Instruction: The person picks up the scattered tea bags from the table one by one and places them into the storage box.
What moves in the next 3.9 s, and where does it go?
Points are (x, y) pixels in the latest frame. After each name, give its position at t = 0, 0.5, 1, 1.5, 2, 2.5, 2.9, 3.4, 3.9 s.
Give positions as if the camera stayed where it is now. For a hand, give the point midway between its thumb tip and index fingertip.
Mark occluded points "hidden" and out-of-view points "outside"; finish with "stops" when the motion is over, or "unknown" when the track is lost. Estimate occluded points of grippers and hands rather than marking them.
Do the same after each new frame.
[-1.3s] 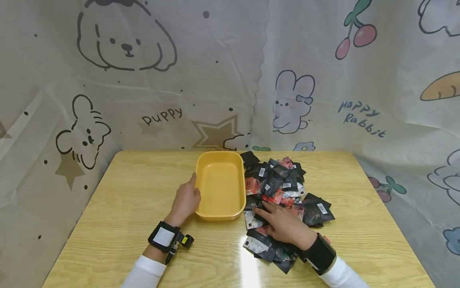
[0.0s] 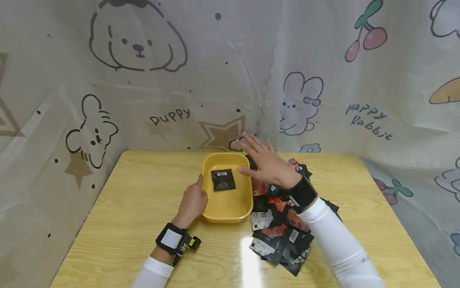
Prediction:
black tea bag with barcode: hidden (279, 182) (275, 180) (280, 176) (277, 157) (231, 155) (225, 175) stops
right hand: (235, 155) (274, 178) (265, 185) (271, 184) (275, 155) (233, 153) (268, 162) (277, 202) (271, 204)

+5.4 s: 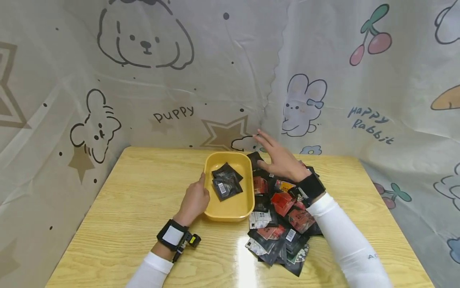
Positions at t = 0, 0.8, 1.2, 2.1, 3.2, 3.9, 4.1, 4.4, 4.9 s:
black tea bag: (254, 159) (253, 163) (262, 155) (226, 173) stops
black tea bag with barcode: hidden hidden hidden hidden (289, 173) (266, 136) (242, 144) (228, 187) (228, 187)
right hand: (249, 150) (240, 166) (255, 155) (231, 170) (278, 175) (262, 140) (240, 146) (231, 164) (264, 167)

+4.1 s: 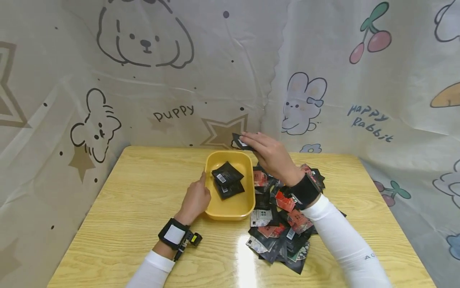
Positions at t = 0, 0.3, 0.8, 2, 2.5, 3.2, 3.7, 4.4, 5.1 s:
black tea bag with barcode: (242, 142) (228, 186) (228, 186) (228, 186) (228, 186) hidden hidden hidden hidden
bright red and black tea bag: (285, 201) (285, 201) (285, 201) (283, 187) (253, 143) (227, 191) stops
orange and black tea bag: (287, 184) (287, 184) (287, 184) (287, 184) (287, 184) (287, 184) (287, 184) (286, 185) (238, 137)
right hand: (240, 144) (232, 163) (265, 165) (274, 183) (252, 145) (237, 157) (276, 174) (279, 176) (235, 136)

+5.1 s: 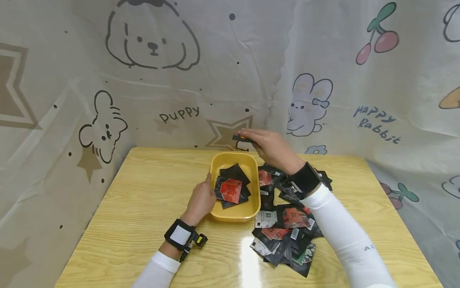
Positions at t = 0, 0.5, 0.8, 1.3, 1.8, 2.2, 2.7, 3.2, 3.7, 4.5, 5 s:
orange and black tea bag: (243, 138) (242, 177) (242, 177) (242, 177) (242, 177) (242, 177) (242, 177) (242, 177) hidden hidden hidden
black tea bag with barcode: hidden hidden hidden hidden (305, 184) (307, 183) (278, 144) (239, 159) (242, 178) stops
right hand: (240, 138) (238, 152) unknown

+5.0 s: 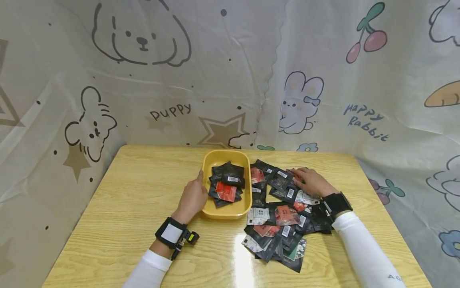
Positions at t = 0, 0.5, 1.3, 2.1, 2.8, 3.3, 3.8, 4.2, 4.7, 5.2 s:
pale red and black tea bag: (296, 176) (296, 176) (268, 146) (223, 161) stops
black tea bag with barcode: (281, 180) (281, 180) (281, 180) (281, 180) (281, 180) (279, 187) (285, 170) (262, 152) (230, 171) (229, 182)
right hand: (284, 174) (286, 176) (260, 146) (234, 152) (275, 173) (272, 184) (275, 169) (254, 152) (225, 162) (255, 160)

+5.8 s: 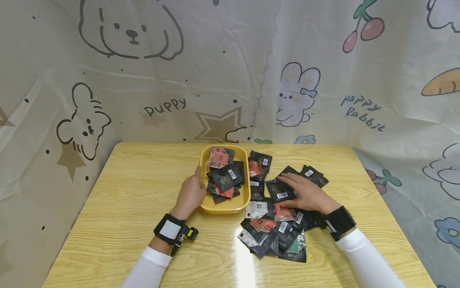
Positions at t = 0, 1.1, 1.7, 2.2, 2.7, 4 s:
black tea bag with barcode: (280, 190) (277, 156) (234, 140) (222, 175) stops
white and black tea bag: (257, 210) (257, 210) (257, 210) (257, 210) (257, 210) (265, 185)
right hand: (274, 188) (272, 157) (230, 144) (239, 174) (254, 209) (265, 184)

